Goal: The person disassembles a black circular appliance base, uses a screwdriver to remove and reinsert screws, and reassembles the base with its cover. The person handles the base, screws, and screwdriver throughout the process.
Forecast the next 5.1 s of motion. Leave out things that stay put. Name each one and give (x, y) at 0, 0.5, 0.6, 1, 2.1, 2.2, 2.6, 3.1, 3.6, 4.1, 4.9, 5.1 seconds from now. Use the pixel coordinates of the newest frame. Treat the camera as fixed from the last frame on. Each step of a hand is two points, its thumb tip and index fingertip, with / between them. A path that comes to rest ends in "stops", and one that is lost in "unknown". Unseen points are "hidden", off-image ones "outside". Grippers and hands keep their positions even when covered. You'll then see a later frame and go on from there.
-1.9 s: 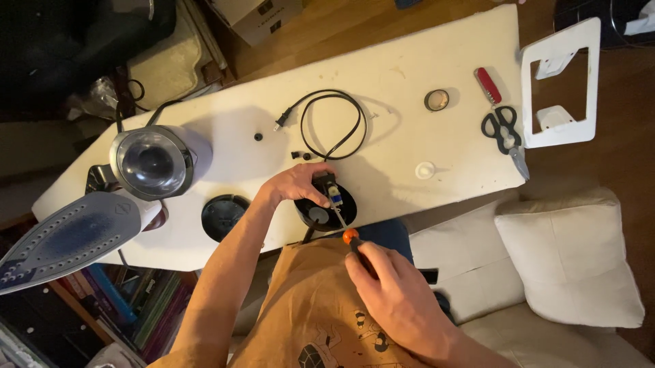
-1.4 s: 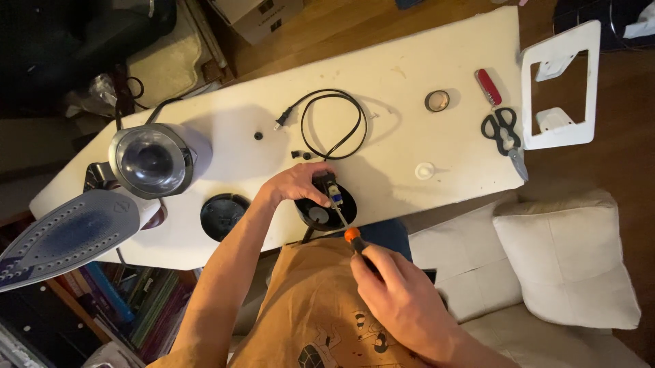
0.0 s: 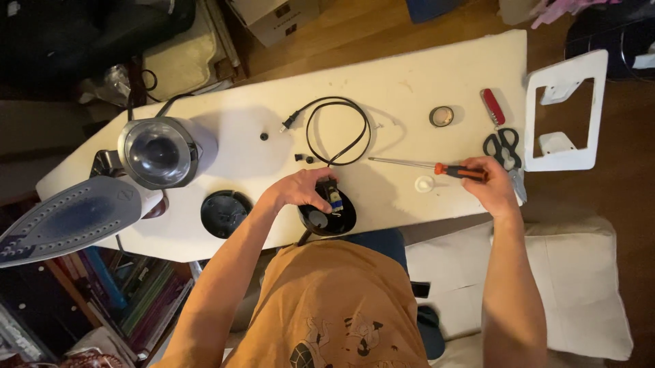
black round appliance base with cord: (327, 213) (333, 213) (336, 213) (334, 215) (342, 244) (339, 243) (335, 230) (324, 240) (328, 241) (324, 233) (332, 227) (329, 225)
small electric motor assembly: (331, 194) (338, 200) (339, 199) (336, 205) (347, 252) (345, 252) (348, 237) (340, 257) (340, 251) (328, 243) (331, 236) (327, 237)
left hand: (331, 215)/(336, 180) (336, 203)/(343, 178) (333, 201)/(339, 180) (336, 230)/(315, 196) (293, 269)/(323, 200) (291, 264)/(324, 202) (290, 245)/(323, 187) (270, 253)/(314, 197) (264, 253)/(315, 197) (270, 231)/(317, 185) (295, 209)/(327, 177) (294, 206)/(326, 176)
right hand: (462, 182)/(470, 168) (339, 220)/(339, 188) (338, 211)/(345, 177) (338, 222)/(339, 189) (362, 261)/(359, 240) (363, 260)/(356, 238) (360, 245)/(360, 216) (354, 261)/(351, 252) (352, 259)/(349, 243) (340, 248)/(336, 227) (347, 243)/(332, 219) (342, 243)/(326, 219)

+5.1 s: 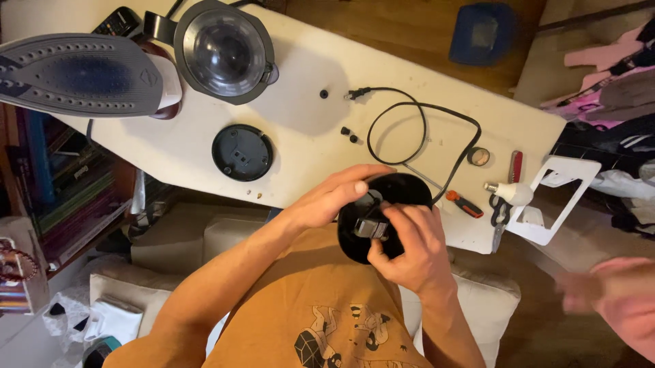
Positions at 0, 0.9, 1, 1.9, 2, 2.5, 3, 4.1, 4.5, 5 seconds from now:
black round appliance base with cord: (383, 216) (381, 215) (382, 213) (388, 211) (391, 217) (397, 226) (399, 229) (389, 234) (388, 231) (373, 214)
small electric motor assembly: (372, 225) (371, 222) (371, 219) (377, 215) (379, 222) (386, 238) (386, 240) (370, 241) (373, 237) (372, 219)
left hand: (365, 185)/(392, 168) (365, 183)/(395, 169) (365, 185)/(392, 165) (367, 209)/(389, 165) (366, 216)/(389, 173) (370, 235)/(396, 184) (370, 240)/(399, 186) (351, 241)/(393, 194) (361, 234)/(388, 188) (345, 215)/(359, 161)
right hand: (380, 235)/(385, 210) (377, 228)/(380, 203) (379, 227)/(383, 203) (379, 221)/(390, 197) (376, 227)/(392, 206) (380, 241)/(399, 222) (380, 246)/(400, 227) (382, 252)/(382, 234) (380, 245)/(385, 222) (416, 258)/(433, 255)

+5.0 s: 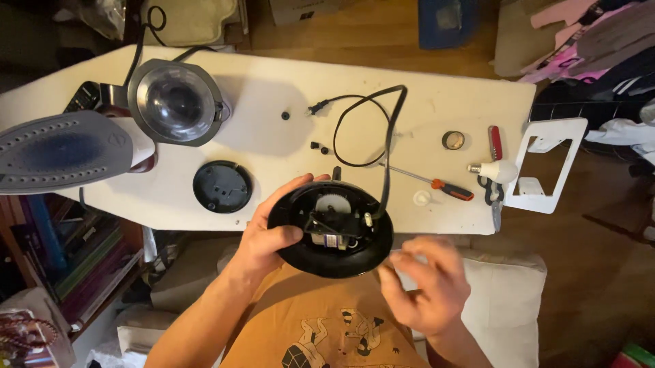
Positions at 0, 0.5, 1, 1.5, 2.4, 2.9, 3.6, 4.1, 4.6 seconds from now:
black round appliance base with cord: (331, 228) (350, 248) (339, 232) (337, 230) (348, 285) (345, 289) (353, 296) (361, 298) (358, 294)
small electric motor assembly: (331, 233) (347, 266) (332, 237) (330, 235) (333, 300) (335, 308) (345, 312) (349, 313) (346, 305)
left hand: (301, 234)/(310, 179) (316, 273)/(333, 215) (307, 215)/(315, 211) (317, 210)/(327, 204) (302, 302)/(339, 246) (302, 306)/(337, 257) (319, 308)/(347, 257) (321, 308)/(348, 252) (320, 296)/(345, 248)
right hand: (385, 263)/(397, 257) (381, 259)/(373, 257) (401, 228)/(383, 223) (364, 236)/(353, 222) (360, 317)/(364, 297) (381, 335)/(365, 308) (364, 329)/(371, 309) (372, 323)/(378, 314) (367, 312)/(373, 301)

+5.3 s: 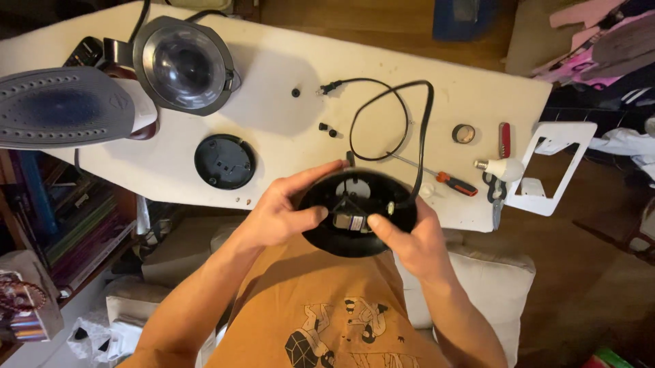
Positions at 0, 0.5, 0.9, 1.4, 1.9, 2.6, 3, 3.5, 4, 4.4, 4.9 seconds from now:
black round appliance base with cord: (356, 212) (352, 217) (343, 192) (340, 211) (339, 208) (336, 207) (314, 204) (305, 196) (300, 190) stops
small electric motor assembly: (350, 218) (348, 224) (341, 201) (339, 217) (337, 215) (334, 214) (317, 211) (313, 202) (308, 197) stops
left hand: (331, 213)/(341, 162) (329, 219)/(335, 169) (326, 195)/(326, 155) (319, 212)/(321, 163) (319, 211)/(320, 162) (318, 212)/(317, 163) (309, 215)/(304, 175) (306, 198)/(294, 183) (303, 193)/(287, 185) (302, 197)/(289, 187) (301, 196)/(285, 181)
right hand: (369, 216)/(378, 193) (362, 221)/(373, 195) (350, 191)/(362, 181) (351, 213)/(363, 196) (350, 206)/(358, 196) (349, 207)/(356, 190) (329, 205)/(336, 179) (371, 203)/(373, 191) (435, 165)/(437, 159) (417, 125)/(420, 120) (422, 128)/(427, 124)

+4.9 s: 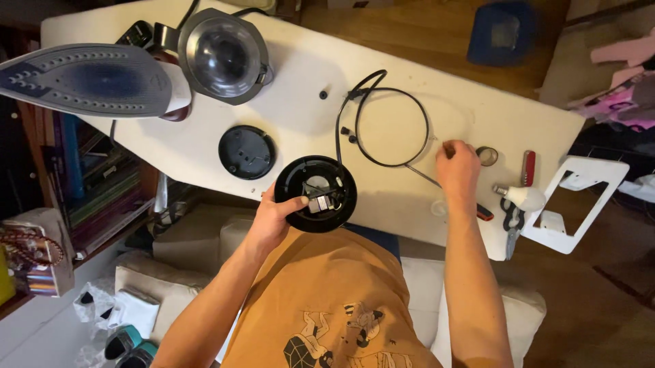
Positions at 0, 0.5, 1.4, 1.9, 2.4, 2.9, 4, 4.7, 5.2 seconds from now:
black round appliance base with cord: (315, 193) (320, 194) (334, 202) (337, 199) (338, 196) (344, 210) (346, 191) (355, 193) (353, 181)
black round cover plate: (247, 152) (247, 152) (247, 152) (247, 152) (247, 152) (247, 152) (246, 158) (272, 202) (312, 221)
small electric motor assembly: (320, 201) (324, 202) (334, 209) (336, 205) (337, 203) (342, 217) (342, 199) (346, 201) hidden
left hand: (316, 200)/(303, 183) (318, 200)/(307, 179) (322, 210)/(316, 171) (324, 204)/(321, 166) (324, 200)/(323, 165) (307, 229)/(320, 181) (231, 176)/(229, 162) (249, 231)/(241, 207) (295, 236)/(296, 234)
right hand: (441, 149)/(447, 146) (442, 165)/(450, 158) (345, 202)/(349, 182) (345, 197)/(350, 182) (350, 194)/(352, 179) (357, 203)/(356, 190) (348, 191)/(359, 174) (357, 190)/(363, 173) (370, 176)/(361, 165)

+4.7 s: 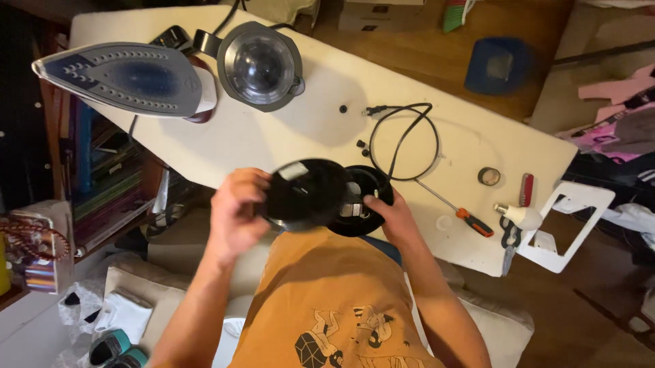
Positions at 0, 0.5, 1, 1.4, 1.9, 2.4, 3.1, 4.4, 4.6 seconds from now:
black round appliance base with cord: (361, 200) (361, 188) (353, 197) (348, 198) (343, 197) (350, 196) (341, 193) stops
black round cover plate: (304, 194) (334, 216) (350, 202) (347, 201) (340, 199) (341, 194) (370, 231) (396, 210) (394, 210)
left hand: (272, 224)/(264, 201) (311, 233)/(311, 232) (323, 218)/(326, 216) (303, 190)/(295, 164) (320, 177)/(334, 165) (319, 173)/(335, 165) (316, 167)/(336, 166) stops
right hand: (364, 197)/(369, 183) (379, 183)/(369, 174) (380, 184)/(362, 174) (382, 182)/(370, 173) (370, 179)/(381, 168) (324, 214)/(339, 193) (351, 278)/(375, 240) (407, 216)/(425, 212) (408, 216)/(415, 216)

